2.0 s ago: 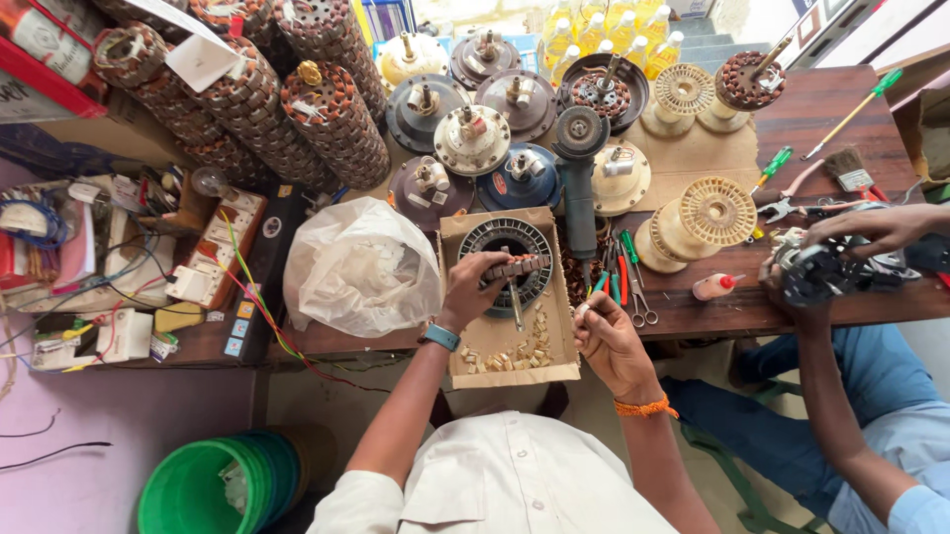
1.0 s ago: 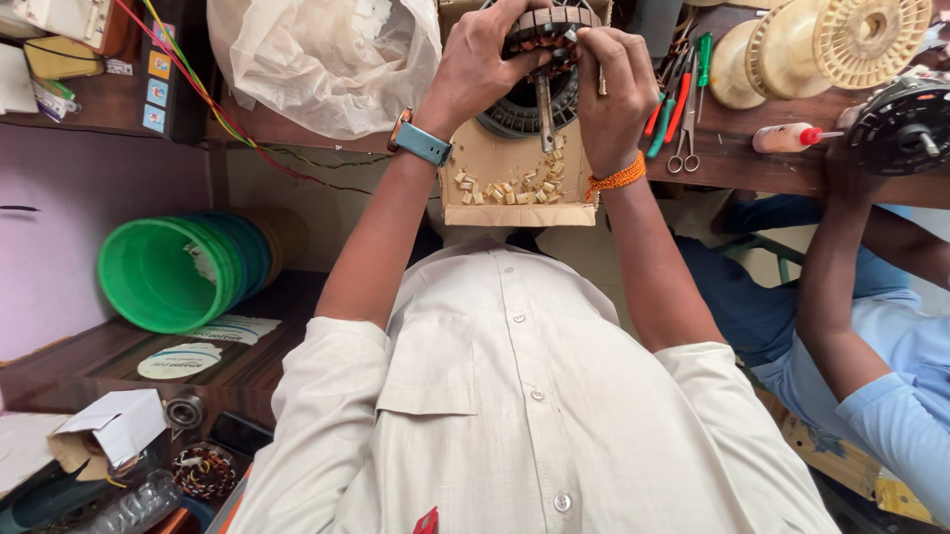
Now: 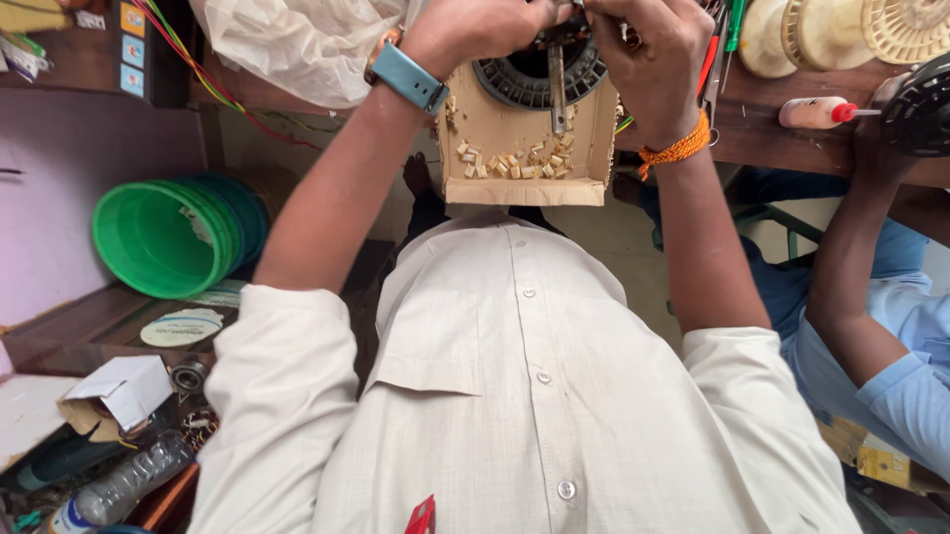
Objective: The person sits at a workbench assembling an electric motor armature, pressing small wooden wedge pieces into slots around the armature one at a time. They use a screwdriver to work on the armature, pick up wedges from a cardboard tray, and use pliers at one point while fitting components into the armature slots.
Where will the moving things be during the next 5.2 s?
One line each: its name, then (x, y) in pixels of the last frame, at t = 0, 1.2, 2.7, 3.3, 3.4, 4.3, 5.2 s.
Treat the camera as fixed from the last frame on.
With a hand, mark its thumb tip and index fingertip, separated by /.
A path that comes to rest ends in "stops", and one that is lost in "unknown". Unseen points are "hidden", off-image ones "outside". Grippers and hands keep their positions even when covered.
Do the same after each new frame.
copper-wound motor armature with shaft: (555, 21) outside (555, 60) (561, 6) (563, 4) (558, 3) (558, 9)
left hand: (565, 9)/(550, 11) (569, 3)/outside (556, 84)/(552, 34) (567, 21)/outside (572, 24)/outside (569, 25)/outside (572, 30)/outside
right hand: (598, 7)/outside (599, 13)/outside (552, 78)/(574, 26) (586, 51)/(593, 32) (593, 27)/(594, 9) (599, 10)/(601, 1) (602, 27)/(595, 7)

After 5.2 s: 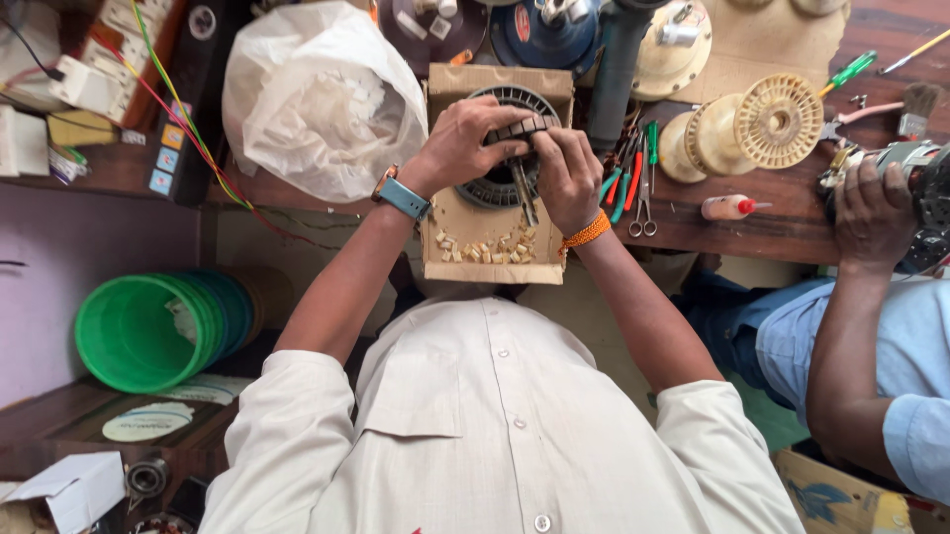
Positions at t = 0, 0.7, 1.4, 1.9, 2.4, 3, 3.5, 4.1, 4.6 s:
copper-wound motor armature with shaft: (514, 133) (513, 155) (518, 156) (517, 156) (521, 158) (519, 159) (519, 134) (519, 141) (521, 159)
left hand: (525, 148)/(532, 112) (501, 173)/(525, 140) (517, 169)/(513, 140) (516, 171)/(515, 142) (522, 172)/(519, 141) (523, 173)/(518, 134) (526, 146)/(514, 120) (521, 156)/(520, 116) (519, 178)/(520, 141)
right hand: (548, 146)/(540, 132) (519, 168)/(536, 128) (528, 165)/(536, 139) (532, 169)/(538, 134) (529, 164)/(545, 132) (526, 171)/(539, 138) (531, 144)/(547, 116) (542, 164)/(532, 151) (548, 188)/(577, 158)

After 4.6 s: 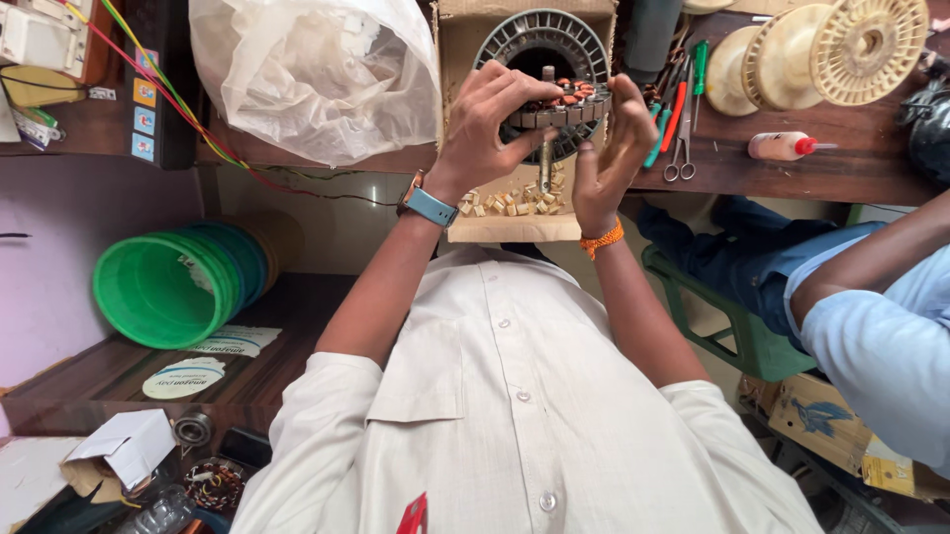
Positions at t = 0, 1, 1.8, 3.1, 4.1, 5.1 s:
green-handled screwdriver: (699, 74) (699, 74) (693, 71) (675, 103) (615, 86) (612, 139)
left hand: (551, 134)/(554, 92) (552, 127)/(547, 84) (543, 124)/(557, 77) (563, 121)/(547, 88) (553, 122)/(569, 77) (516, 109)/(530, 77)
right hand: (583, 141)/(620, 109) (704, 80)/(719, 42) (712, 69)/(715, 41) (654, 110)/(768, 64) (590, 95)/(608, 56) (589, 129)/(609, 117)

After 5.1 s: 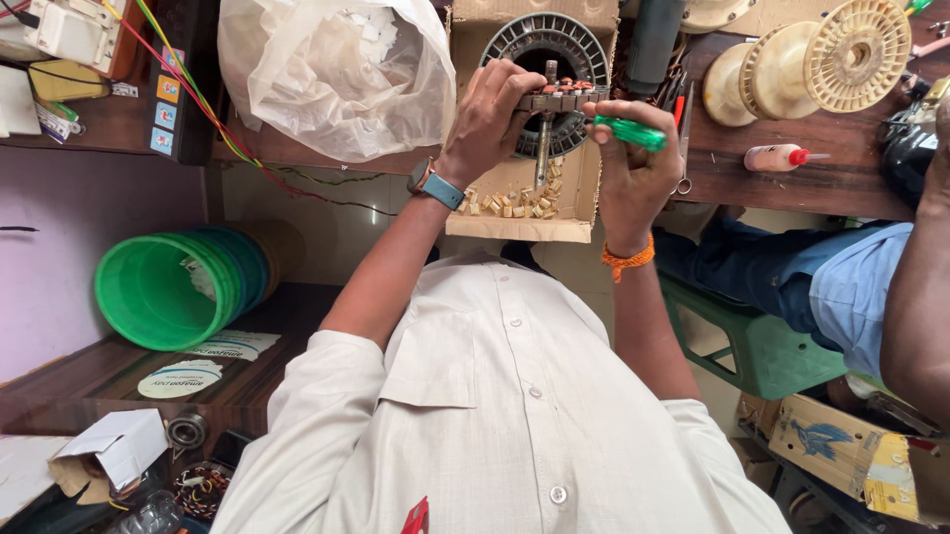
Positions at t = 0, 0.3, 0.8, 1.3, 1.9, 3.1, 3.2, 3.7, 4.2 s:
green-handled screwdriver: (620, 129) (629, 155) (643, 136) (631, 126) (620, 156) (753, 72) (724, 103) (694, 68) (694, 68)
left hand: (526, 109)/(541, 76) (528, 105)/(550, 79) (548, 120)/(570, 77) (545, 110)/(566, 78) (539, 102)/(574, 72) (547, 121)/(567, 83) (550, 120)/(567, 81) (544, 119)/(567, 73) (534, 124)/(555, 82)
right hand: (598, 123)/(617, 111) (606, 139)/(620, 135) (625, 128)/(645, 114) (608, 122)/(627, 105) (595, 138)/(608, 134) (726, 73)/(739, 63) (705, 94)/(723, 75) (648, 103)/(652, 67) (564, 126)/(565, 72)

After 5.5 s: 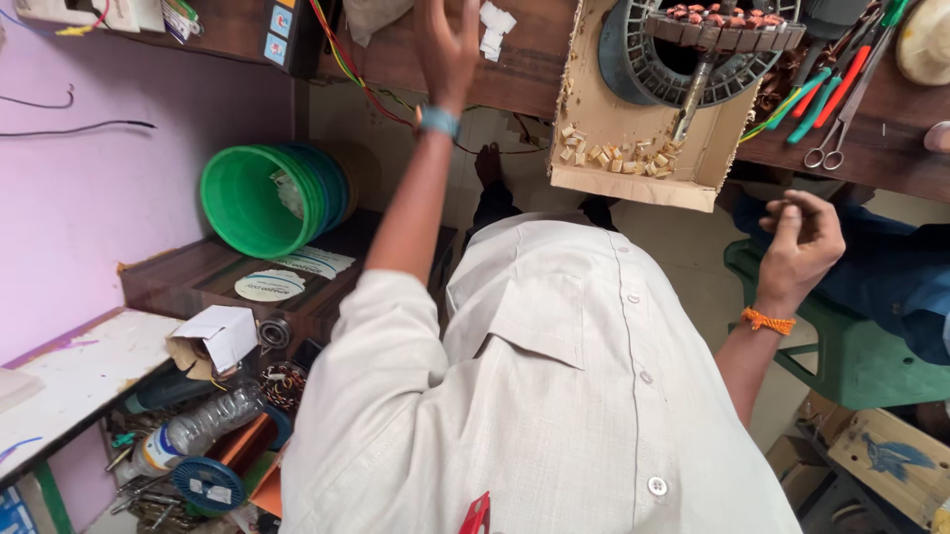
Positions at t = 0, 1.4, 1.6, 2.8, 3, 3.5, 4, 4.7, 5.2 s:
steel scissors: (839, 129) (826, 137) (828, 140) (857, 194) (867, 182) (659, 141) (671, 142) (784, 150) (837, 138)
small white insulation paper piece: hidden (448, 76) (453, 77) (426, 56) (489, 34) (659, 58) (665, 61) (689, 71) (662, 100)
left hand: (475, 5)/outside (457, 86)/(453, 66) (462, 94)/(455, 75) (428, 58)/(422, 45) (482, 34)/(485, 19) (654, 49)/(658, 46) (660, 52)/(664, 52) (671, 66)/(686, 53) (649, 102)/(655, 96)
right hand: (794, 203)/(790, 191) (799, 172)/(835, 149) (803, 176)/(838, 141) (808, 201)/(832, 189) (774, 213)/(790, 203) (636, 211)/(621, 176) (643, 212)/(631, 176) (744, 190)/(745, 156) (830, 152)/(850, 131)

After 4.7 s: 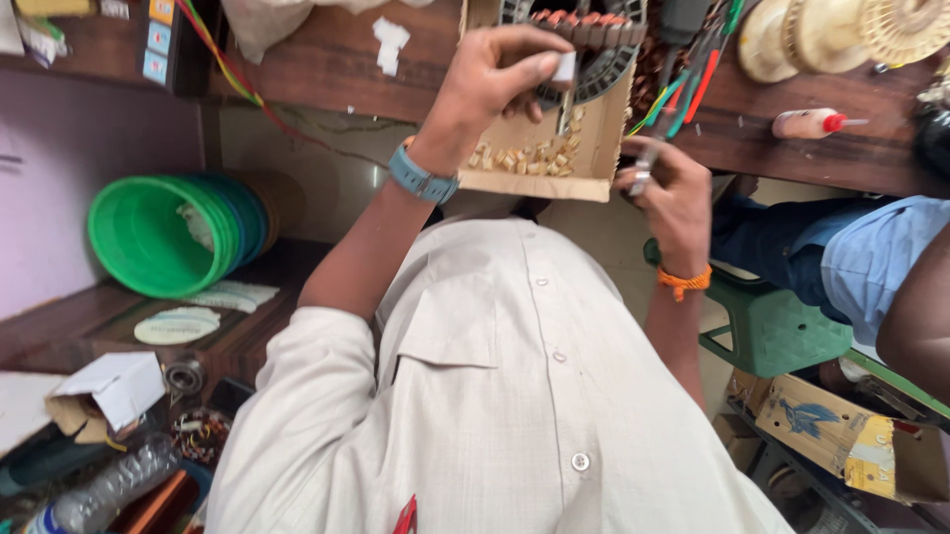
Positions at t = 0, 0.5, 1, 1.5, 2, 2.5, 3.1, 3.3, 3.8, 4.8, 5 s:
steel scissors: (659, 138) (708, 130) (722, 131) stops
small white insulation paper piece: (563, 67) (543, 95) (560, 118) (557, 135) (544, 143) (564, 123) (580, 117) (568, 128) (560, 138) (569, 151) (585, 139)
left hand: (546, 63)/(559, 51) (532, 98)/(538, 93) (551, 119)/(554, 117) (547, 136)/(552, 128) (538, 138)/(543, 132) (553, 129)/(558, 114) (568, 120)/(572, 111) (558, 128)/(561, 120) (549, 138)/(546, 135) (567, 150)/(570, 143) (579, 144)/(582, 130)
right hand: (633, 178)/(630, 147) (706, 143)/(718, 124) (563, 121)/(567, 108) (560, 135)/(568, 131) (551, 146)/(556, 134) (567, 123)/(567, 118) (582, 119)/(586, 108) (567, 124)/(577, 121) (560, 142)/(567, 130) (576, 150)/(576, 148) (594, 136)/(592, 131)

